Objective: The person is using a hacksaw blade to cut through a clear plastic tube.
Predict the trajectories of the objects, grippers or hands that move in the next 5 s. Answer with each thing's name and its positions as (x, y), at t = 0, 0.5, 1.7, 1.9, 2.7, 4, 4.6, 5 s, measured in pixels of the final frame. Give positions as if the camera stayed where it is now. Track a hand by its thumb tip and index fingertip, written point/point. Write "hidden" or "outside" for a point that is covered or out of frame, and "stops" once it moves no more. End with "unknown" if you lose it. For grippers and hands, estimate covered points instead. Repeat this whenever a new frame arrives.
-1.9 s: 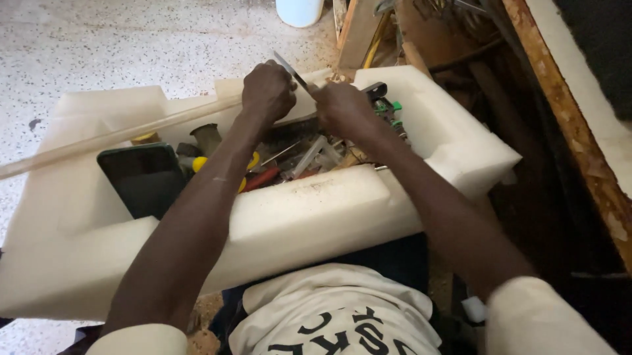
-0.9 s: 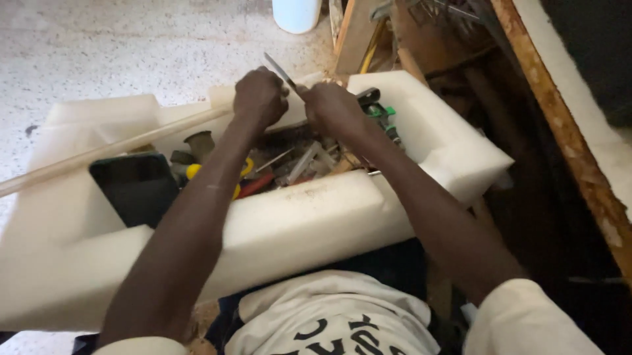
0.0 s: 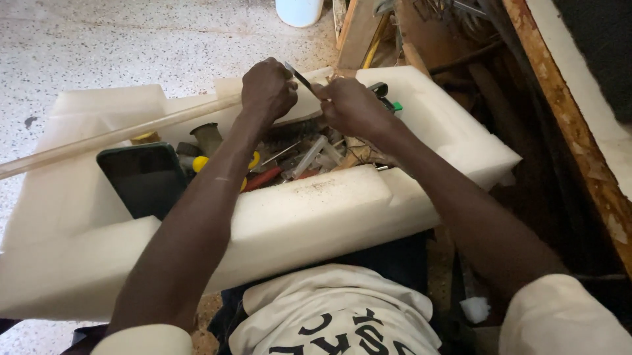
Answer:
hacksaw blade: (313, 91) (312, 90) (311, 91) (299, 80) (306, 85) (311, 90) (314, 90) (297, 75)
right hand: (325, 101)/(311, 91) (337, 116)/(316, 89) (334, 111)/(314, 89) (314, 91)/(298, 89) (326, 108)/(306, 82) (333, 114)/(315, 92) (330, 104)/(312, 88) (315, 94)/(304, 93)

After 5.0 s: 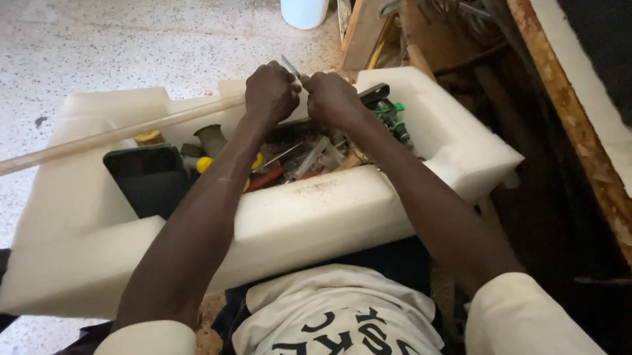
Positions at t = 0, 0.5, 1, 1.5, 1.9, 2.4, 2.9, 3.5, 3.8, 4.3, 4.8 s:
long clear plastic tube: (164, 121) (167, 118) (166, 118) (168, 119) (166, 120) (165, 139) stops
hacksaw blade: (300, 78) (321, 99) (329, 105) (330, 96) (322, 97) (312, 89) (321, 97) (315, 93) (312, 87) (317, 91) (306, 81)
left hand: (294, 88)/(292, 91) (300, 88)/(295, 86) (299, 86)/(291, 90) (294, 93)/(288, 83) (298, 90)/(294, 80) (297, 92)/(293, 89) (301, 94)/(291, 100) (301, 92)/(292, 95) (291, 91)/(288, 77) (304, 92)/(293, 95) (288, 95)/(288, 99)
right hand: (318, 97)/(307, 95) (335, 113)/(322, 98) (336, 111)/(322, 96) (334, 106)/(322, 81) (327, 103)/(315, 83) (331, 108)/(312, 85) (345, 115)/(323, 93) (334, 122)/(317, 88) (332, 104)/(315, 88) (334, 108)/(317, 83) (327, 100)/(305, 80)

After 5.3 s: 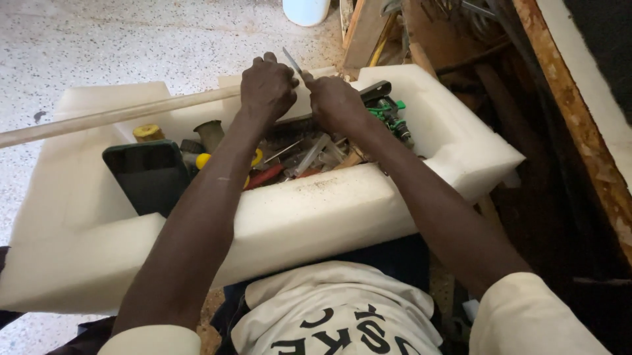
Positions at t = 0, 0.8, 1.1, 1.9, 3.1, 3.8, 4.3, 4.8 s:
long clear plastic tube: (166, 105) (163, 119) (164, 117) (170, 127) (168, 120) stops
hacksaw blade: (302, 75) (293, 67) (311, 84) (332, 95) (309, 79) (317, 90) (311, 83) (320, 93)
left hand: (296, 80)/(285, 83) (299, 88)/(293, 85) (304, 85)/(289, 83) (305, 88)/(290, 91) (296, 89)/(296, 88) (299, 84)/(289, 87) (296, 89)/(292, 90) (307, 87)/(293, 83)
right hand: (322, 96)/(304, 72) (304, 90)/(298, 79) (333, 108)/(311, 78) (342, 103)/(322, 87) (327, 97)/(315, 89) (336, 104)/(318, 89) (330, 102)/(312, 87) (335, 121)/(319, 89)

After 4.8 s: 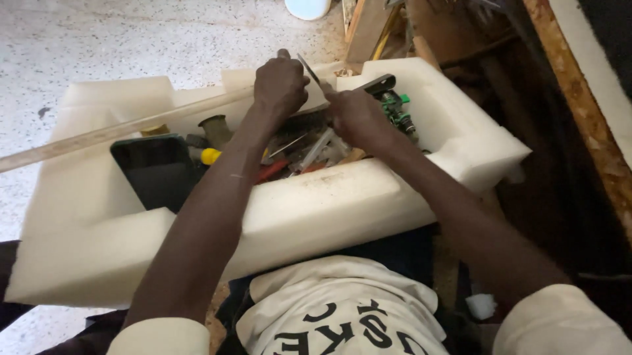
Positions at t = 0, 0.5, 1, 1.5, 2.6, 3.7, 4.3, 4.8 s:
hacksaw blade: (322, 87) (332, 88) (317, 81) (318, 82) (305, 64) (340, 73) (304, 62) (322, 86)
left hand: (309, 80)/(295, 76) (306, 79)/(291, 86) (303, 80)/(295, 82) (295, 82)/(292, 80) (305, 80)/(295, 76) (307, 83)/(295, 79) (306, 80)/(297, 73) (309, 86)/(300, 87)
right hand: (337, 115)/(321, 83) (344, 98)/(331, 77) (338, 102)/(318, 78) (340, 98)/(320, 79) (324, 86)/(310, 67) (354, 91)/(345, 64) (322, 90)/(305, 70) (349, 117)/(325, 83)

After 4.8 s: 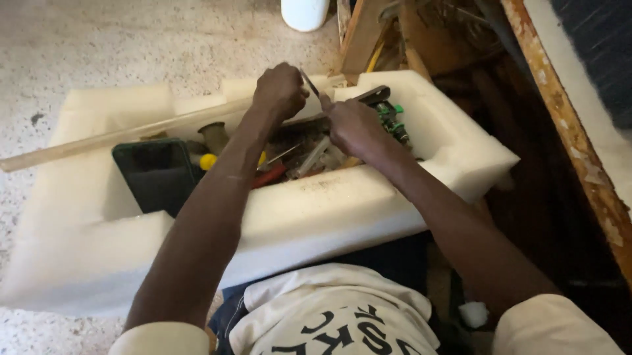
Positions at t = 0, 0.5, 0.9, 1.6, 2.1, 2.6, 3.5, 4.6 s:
long clear plastic tube: (172, 122) (170, 122) (171, 125) (174, 122) (170, 113) (168, 106) (169, 71) (169, 95)
hacksaw blade: (319, 96) (329, 95) (325, 86) (319, 97) (333, 100) (342, 131) (346, 151) (346, 151)
left hand: (306, 95)/(297, 96) (304, 96)/(294, 88) (305, 93)/(293, 94) (303, 89)/(292, 92) (301, 93)/(295, 93) (281, 73)/(282, 76) (308, 74)/(295, 82) (305, 78)/(294, 75)
right hand: (345, 125)/(322, 92) (333, 108)/(326, 87) (328, 95)/(320, 73) (340, 125)/(320, 90) (350, 127)/(337, 93) (356, 137)/(341, 144) (312, 81)/(317, 62) (317, 80)/(314, 72)

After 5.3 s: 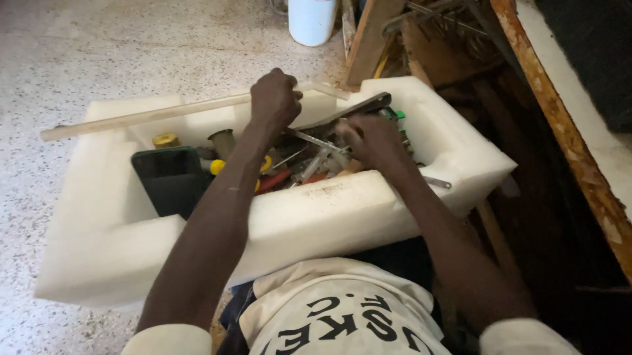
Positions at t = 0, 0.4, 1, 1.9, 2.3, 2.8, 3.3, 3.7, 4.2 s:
long clear plastic tube: (196, 106) (187, 120) (204, 119) (209, 106) (204, 107) (211, 104) (198, 117) (179, 106) (203, 97)
hacksaw blade: (344, 153) (354, 157) (402, 141) (343, 104) (330, 91) (343, 105) (380, 107) (361, 135) (344, 161)
left hand: (300, 95)/(294, 88) (290, 88)/(282, 81) (309, 99)/(307, 88) (312, 95)/(307, 91) (309, 96)/(305, 98) (318, 97)/(307, 93) (304, 86)/(289, 91) (277, 70)/(272, 64) (322, 78)/(310, 69)
right hand: (336, 126)/(346, 132) (349, 157)/(356, 153) (411, 150)/(412, 148) (346, 114)/(345, 104) (343, 112)/(336, 114) (348, 110)/(341, 114) (380, 111)/(372, 114) (372, 144)/(380, 164) (350, 83)/(335, 73)

